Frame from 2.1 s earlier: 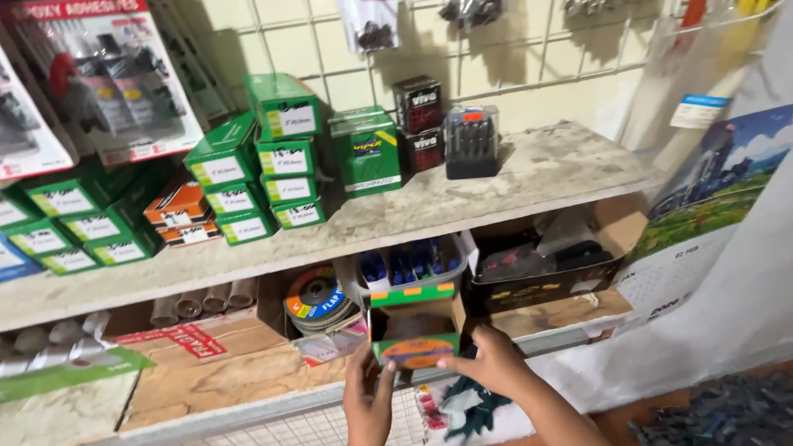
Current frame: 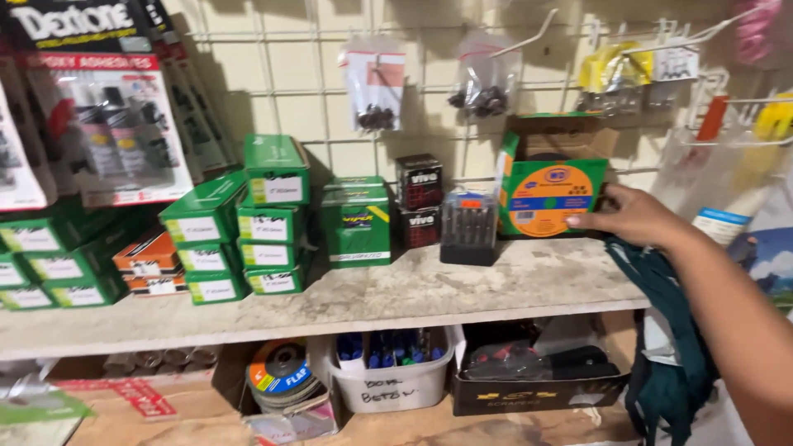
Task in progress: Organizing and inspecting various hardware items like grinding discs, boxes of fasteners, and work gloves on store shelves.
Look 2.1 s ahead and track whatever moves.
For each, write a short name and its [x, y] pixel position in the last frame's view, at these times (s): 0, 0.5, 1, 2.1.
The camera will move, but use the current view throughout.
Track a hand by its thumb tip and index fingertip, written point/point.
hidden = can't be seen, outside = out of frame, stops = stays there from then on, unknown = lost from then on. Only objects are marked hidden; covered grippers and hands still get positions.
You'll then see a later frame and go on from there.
dark teal, black and white rag bundle: [667, 347] [709, 350] outside outside
right hand: [572, 220]/[580, 195] [662, 219]/[667, 228] [602, 373]/[605, 375] outside

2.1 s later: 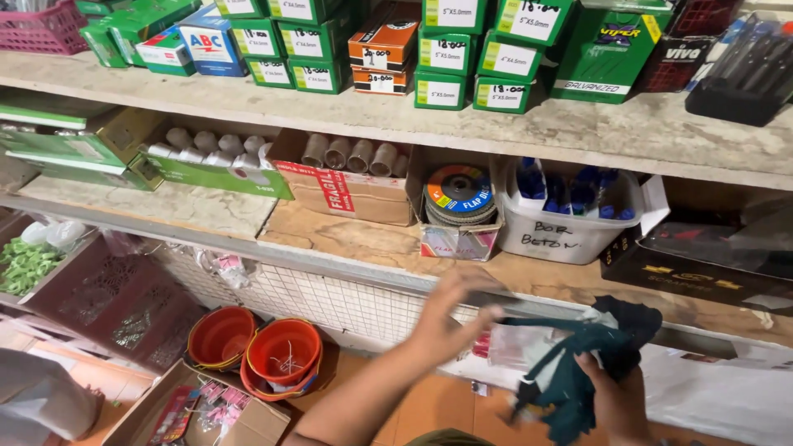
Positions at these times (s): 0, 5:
dark teal, black and white rag bundle: [585, 362] [522, 356]
left hand: [501, 312]/[500, 289] [382, 99]/[353, 83]
right hand: [583, 352]/[590, 343] [505, 369]/[529, 343]

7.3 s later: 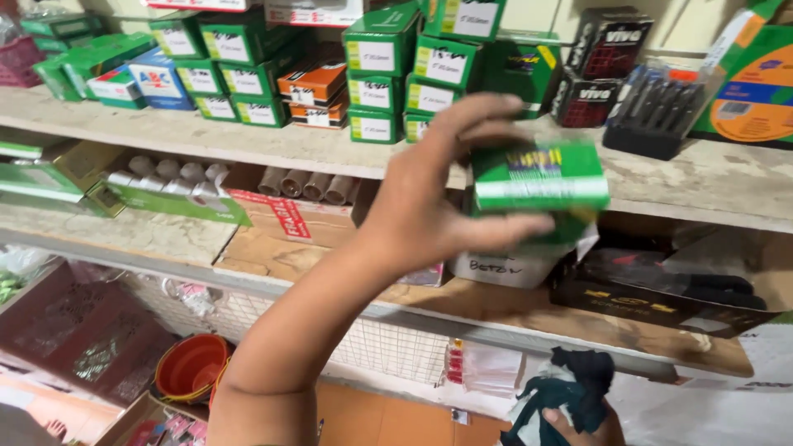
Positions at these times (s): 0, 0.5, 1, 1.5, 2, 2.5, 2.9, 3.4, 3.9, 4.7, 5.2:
dark teal, black and white rag bundle: [560, 396] [529, 407] [523, 417] [529, 419] [545, 369] [486, 362] [484, 355] [481, 353] [494, 363] [486, 376] [497, 364]
small green Viper nail box: [538, 188] [504, 342] [493, 360] [496, 362] [484, 304] [481, 298] [479, 295] [477, 294] [477, 296] [481, 299] [481, 301]
left hand: [541, 235]/[514, 107] [511, 336]/[491, 287] [490, 344]/[488, 326] [492, 341]/[498, 333] [490, 333]/[469, 282] [491, 325]/[466, 278] [488, 327]/[465, 277] [488, 323]/[462, 275] [483, 324]/[465, 280] [499, 318]/[461, 288] [489, 326]/[462, 289]
right hand: [555, 407]/[568, 384] [515, 389]/[521, 345] [511, 401]/[519, 353] [516, 403]/[519, 372] [570, 331]/[585, 319] [495, 328]/[490, 309] [499, 328]/[490, 309] [490, 329]/[486, 306] [486, 309]/[486, 302] [478, 325]/[507, 306] [486, 316]/[506, 312]

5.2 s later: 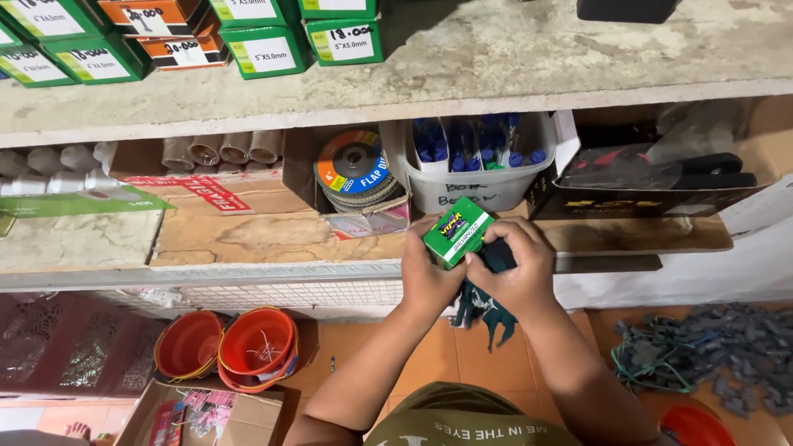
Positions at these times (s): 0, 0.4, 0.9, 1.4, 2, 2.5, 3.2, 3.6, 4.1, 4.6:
dark teal, black and white rag bundle: [486, 297] [481, 293] [476, 301] [505, 303] [527, 289] [509, 292] [521, 297] [508, 291] [535, 299] [497, 296]
small green Viper nail box: [458, 233] [457, 231] [462, 235] [473, 254] [474, 245] [464, 242] [471, 247] [474, 248] [469, 241] [468, 235]
clear plastic bag of nails: hidden hidden hidden hidden [475, 250] [468, 256] [468, 256] [467, 255] [458, 253] [453, 252]
left hand: [471, 256]/[435, 224] [469, 256]/[435, 221] [469, 259]/[446, 214] [467, 272]/[466, 230] [461, 272]/[456, 218] [464, 274]/[477, 236] [477, 273]/[445, 261] [474, 271]/[450, 261] [473, 275]/[451, 260] [473, 268]/[453, 242]
right hand: [466, 250]/[487, 241] [470, 254]/[490, 246] [486, 257]/[487, 254] [479, 278]/[468, 228] [488, 229]/[485, 211] [490, 235]/[490, 233] [512, 243]/[505, 227] [496, 248]/[470, 233] [467, 263]/[467, 252] [463, 246]/[459, 235]

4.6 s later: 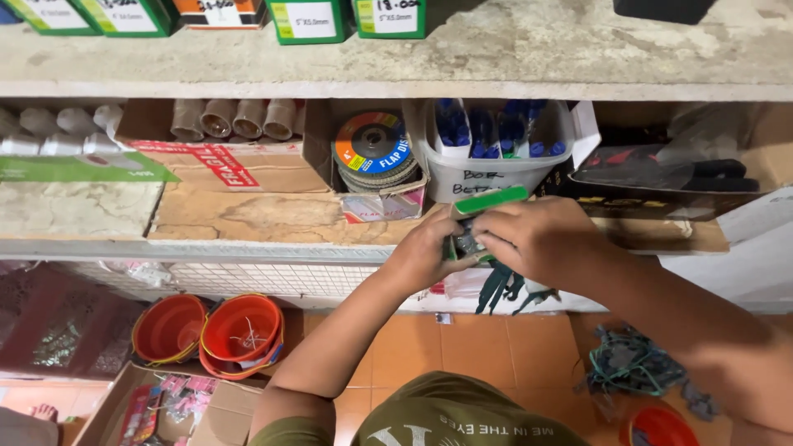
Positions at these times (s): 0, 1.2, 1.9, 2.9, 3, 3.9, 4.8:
dark teal, black and white rag bundle: [511, 289] [631, 288] [551, 365] [566, 315] [503, 300] [536, 361] [655, 218]
small green Viper nail box: [481, 228] [485, 211] stops
clear plastic bag of nails: [468, 243] [598, 209] [559, 296] [467, 307] [449, 311] [482, 324] [457, 319]
left hand: [483, 262]/[464, 234] [484, 243]/[448, 182] [537, 339]/[531, 256] [452, 304]/[451, 301] [465, 319]/[462, 297] [445, 293]/[447, 286] [421, 292]/[424, 281]
right hand: [479, 238]/[475, 226] [670, 181]/[660, 174] [608, 256]/[584, 251] [633, 339]/[653, 347] [483, 331]/[495, 331] [524, 307]/[507, 319] [654, 141]/[648, 131]

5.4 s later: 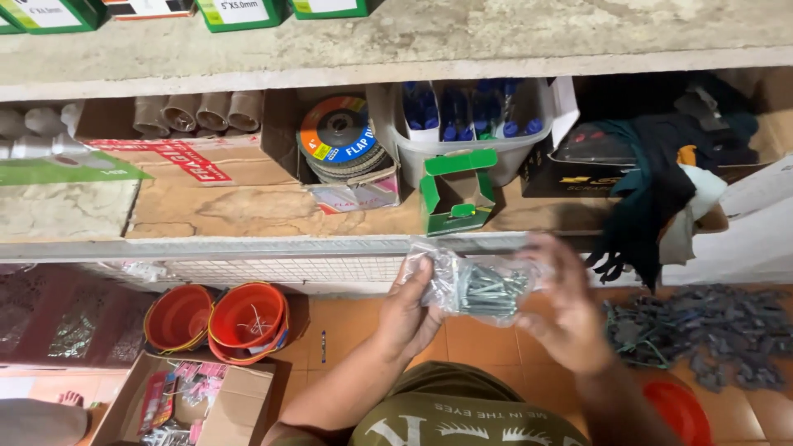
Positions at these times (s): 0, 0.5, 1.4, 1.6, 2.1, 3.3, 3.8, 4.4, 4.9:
small green Viper nail box: [457, 195] [457, 195] [461, 201] [468, 197] [469, 220] [464, 211] [455, 207] [447, 218] [454, 215]
clear plastic bag of nails: [477, 287] [510, 278] [533, 273] [519, 283] [492, 258] [458, 221] [456, 209] hidden hidden
left hand: [430, 263]/[435, 259] [493, 324]/[466, 260] [466, 236]/[436, 186] [462, 231]/[449, 182] [450, 250]/[433, 232] [460, 248]/[435, 216] [451, 240]/[434, 209] [451, 240]/[413, 211] [448, 239]/[443, 202]
right hand: [519, 315]/[544, 242] [522, 295]/[531, 264] [540, 284]/[542, 246] [517, 298]/[524, 257] [486, 282]/[495, 229] [478, 239]/[471, 220] [482, 225]/[475, 198] [473, 220]/[469, 212] [478, 236]/[483, 218]

